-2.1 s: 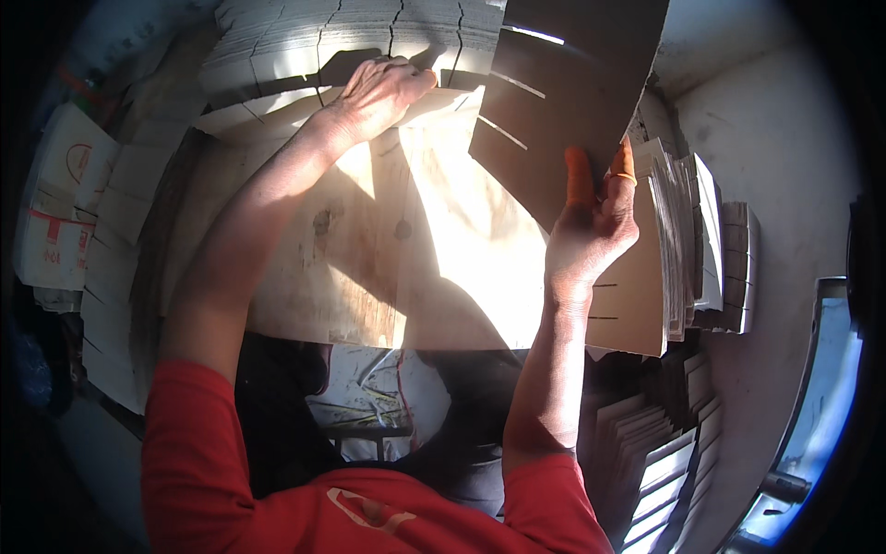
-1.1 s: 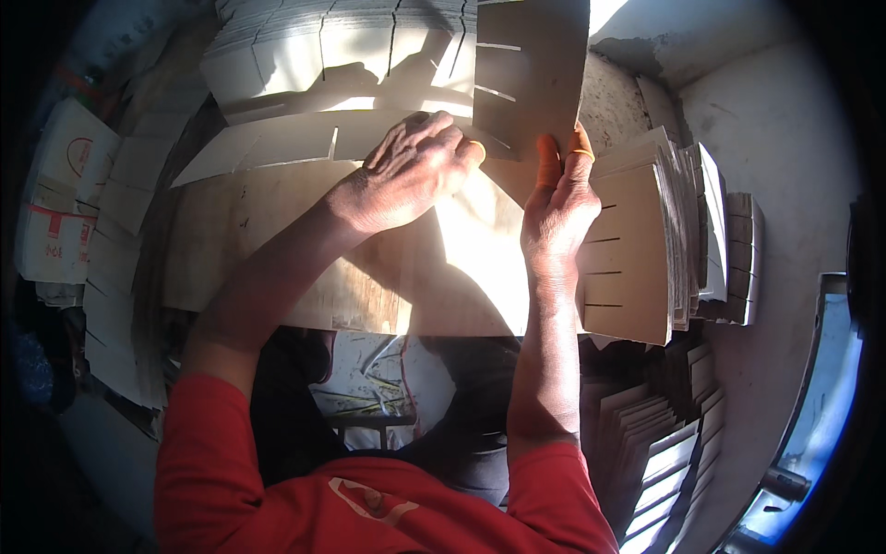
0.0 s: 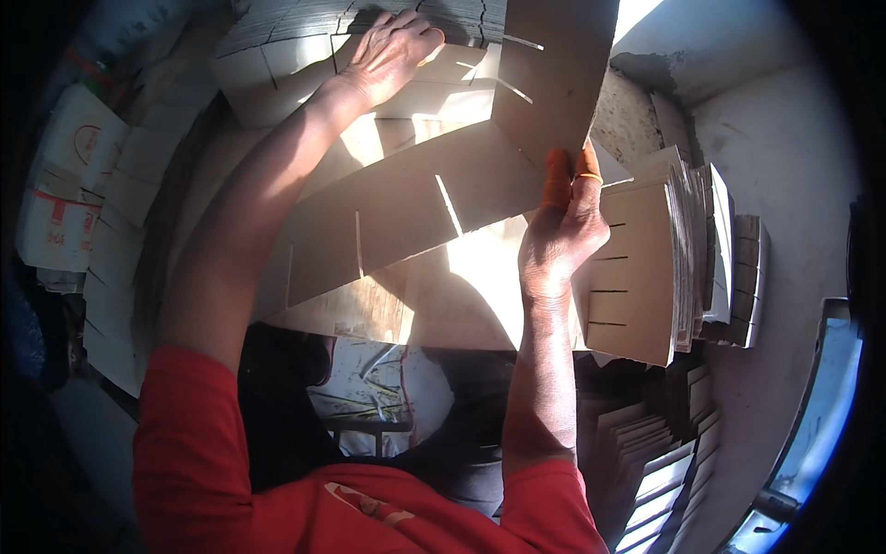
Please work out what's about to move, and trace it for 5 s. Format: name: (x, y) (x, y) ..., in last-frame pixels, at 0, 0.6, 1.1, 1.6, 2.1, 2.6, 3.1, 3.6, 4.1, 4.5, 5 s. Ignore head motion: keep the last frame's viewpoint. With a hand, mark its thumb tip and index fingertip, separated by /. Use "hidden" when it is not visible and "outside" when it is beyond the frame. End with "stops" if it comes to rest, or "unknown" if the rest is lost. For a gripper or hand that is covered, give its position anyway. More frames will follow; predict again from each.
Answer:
short slotted cardboard divider: (554, 76) (547, 80) (553, 77) (548, 84) (535, 79) (530, 73) (535, 81) (528, 79) (532, 93) (539, 112) (538, 147)
long slotted cardboard strip: (408, 208) (407, 217) (404, 231) (413, 241) (401, 248) (401, 250) (406, 244) (399, 251) (402, 249) (407, 255) (410, 265)
long slotted cardboard strip: (367, 80) (379, 103) (404, 172) (407, 185) (399, 196) (398, 195) (402, 192) (393, 200) (399, 198) (403, 207) (411, 218)
long slotted cardboard strip: hidden (358, 60) (376, 82) (398, 83) (384, 98) (393, 137) (401, 131) (390, 136) (399, 138) (406, 140) (419, 149)
long slotted cardboard strip: hidden hidden hidden hidden (361, 49) (373, 76) (394, 74) (389, 76) (402, 78) (411, 84) (414, 101)
left hand: (415, 49)/(426, 44) (455, 116)/(469, 110) (445, 68)/(441, 30) (417, 33)/(424, 28) (453, 62)/(460, 61) (449, 55)/(428, 23) (417, 38)/(428, 23) (411, 33)/(415, 31) (425, 36)/(436, 32) (438, 49)/(450, 44) (448, 72)/(452, 67)
right hand: (562, 173)/(576, 135) (544, 175)/(553, 154) (546, 176)/(578, 155) (550, 179)/(580, 147) (538, 180)/(570, 146) (539, 188)/(570, 153) (547, 191)/(570, 148) (542, 194)/(566, 151) (538, 196)/(561, 156) (544, 198)/(566, 157) (557, 208)/(570, 170)

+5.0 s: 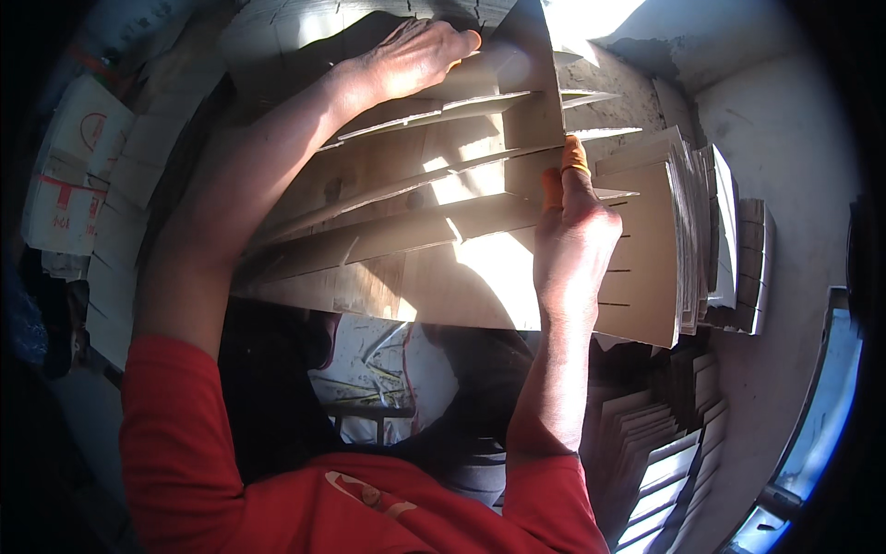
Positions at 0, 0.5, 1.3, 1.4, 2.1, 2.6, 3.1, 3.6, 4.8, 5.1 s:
short slotted cardboard divider: (532, 111) (526, 145) (506, 306) stops
long slotted cardboard strip: (408, 233) (401, 243) (385, 232) (385, 232) (385, 232) (382, 233) (381, 231) (376, 231) (373, 226) (369, 228)
long slotted cardboard strip: (408, 184) (401, 205) (382, 183) stops
long slotted cardboard strip: (415, 116) (405, 147) (372, 140) stops
long slotted cardboard strip: (415, 80) (406, 100) (402, 89) (371, 81) stops
short slotted cardboard divider: (638, 252) (638, 252) (637, 248) (636, 248) (730, 209) (565, 150) (538, 157) (516, 153) (422, 174) (377, 183)
left hand: (447, 51)/(452, 47) (450, 74)/(448, 50) (321, 110)/(327, 75) (326, 138)/(322, 96) (328, 154)/(319, 146) (373, 236)/(371, 201) (372, 223)/(371, 207) (385, 220)/(383, 208) (391, 221)/(390, 209) (391, 217)/(395, 200)
right hand: (556, 178)/(568, 141) (552, 195)/(548, 175) (658, 283)/(682, 272) (660, 285)/(682, 273) (740, 264)/(760, 249) (643, 168)/(674, 102) (622, 160)/(649, 89) (603, 148)/(626, 77) (527, 179)/(540, 88) (507, 194)/(511, 73)

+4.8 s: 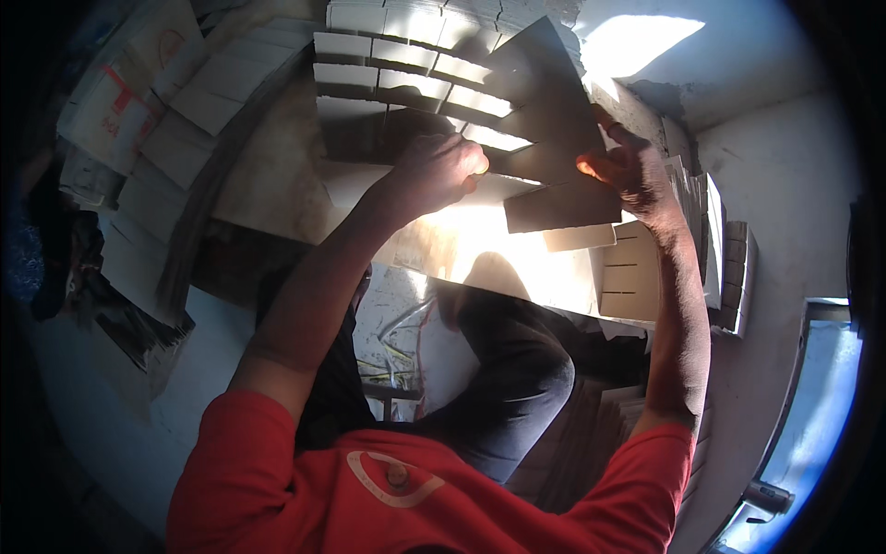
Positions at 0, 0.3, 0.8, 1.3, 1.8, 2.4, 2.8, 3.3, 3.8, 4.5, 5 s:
long slotted cardboard strip: (450, 190) (445, 191) (451, 192) (463, 190) (467, 185) (439, 192) (435, 188) (436, 184) (440, 182) (485, 187) (485, 187)
short slotted cardboard divider: (551, 136) (537, 130) (527, 148) (518, 226) stops
short slotted cardboard divider: (630, 263) (630, 263) (630, 263) (630, 263) (660, 247) (542, 114) (500, 110) (470, 115) (457, 129) (463, 152) (463, 152)
short slotted cardboard divider: hidden hidden hidden hidden hidden (605, 276) (605, 276) (605, 276) (605, 276) (605, 276) (733, 258)
left hand: (468, 187)/(467, 177) (468, 184)/(471, 171) (463, 185)/(461, 178) (441, 185)/(436, 161) (409, 183)/(411, 149) (418, 182)/(420, 169) (420, 178)/(419, 174) (421, 173)/(420, 172) (424, 171)/(422, 165) (464, 198)/(477, 124) (374, 167)/(362, 122)
right hand: (580, 166)/(592, 108) (567, 174)/(577, 94) (554, 197)/(546, 135) (657, 264)/(683, 250) (676, 266)/(691, 270) (605, 132)/(629, 77) (554, 121)/(569, 61) (504, 119)/(502, 71) (482, 133)/(473, 118) (651, 285)/(675, 268) (693, 255)/(702, 262)

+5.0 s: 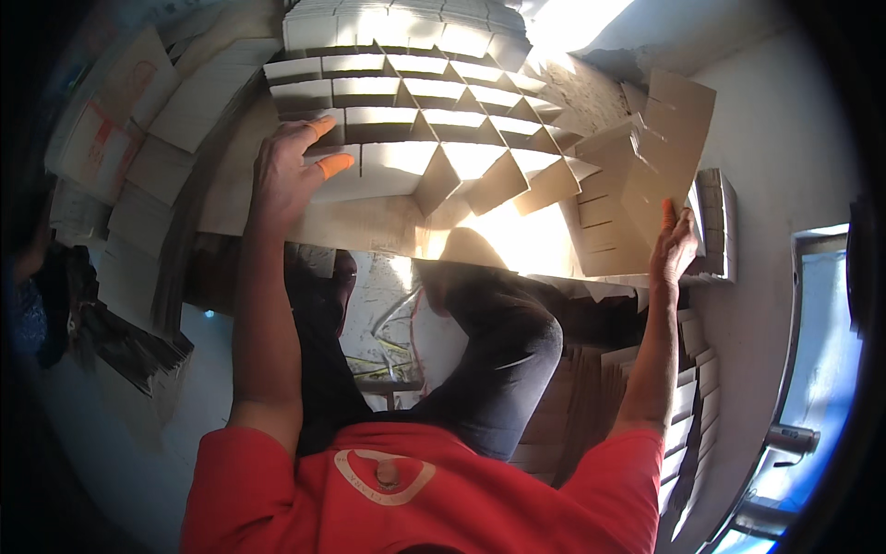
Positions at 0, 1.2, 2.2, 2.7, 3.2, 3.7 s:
short slotted cardboard divider: (539, 137) (539, 137) (539, 137) (498, 159) (460, 182) (527, 201)
long slotted cardboard strip: (415, 161) (359, 173) (355, 162) (405, 160) (382, 171) (395, 183)
long slotted cardboard strip: (408, 125) (408, 125) (408, 125) (382, 119) hidden hidden
long slotted cardboard strip: (401, 93) (401, 93) (401, 93) (364, 89) hidden hidden
long slotted cardboard strip: (399, 65) (399, 65) (399, 65) (344, 66) hidden hidden
short slotted cardboard divider: (667, 152) (366, 79) (342, 101) (337, 128) hidden hidden
left hand: (342, 156)/(327, 118) (335, 156)/(335, 152) (331, 151)/(333, 157) (345, 151)/(341, 116) (363, 151)/(363, 117) (342, 193)/(343, 188)
right hand: (666, 203)/(677, 209) (428, 66)/(432, 13) (368, 126)/(364, 97) (407, 73)/(427, 48) (424, 168)/(427, 138) (437, 185)/(428, 151)

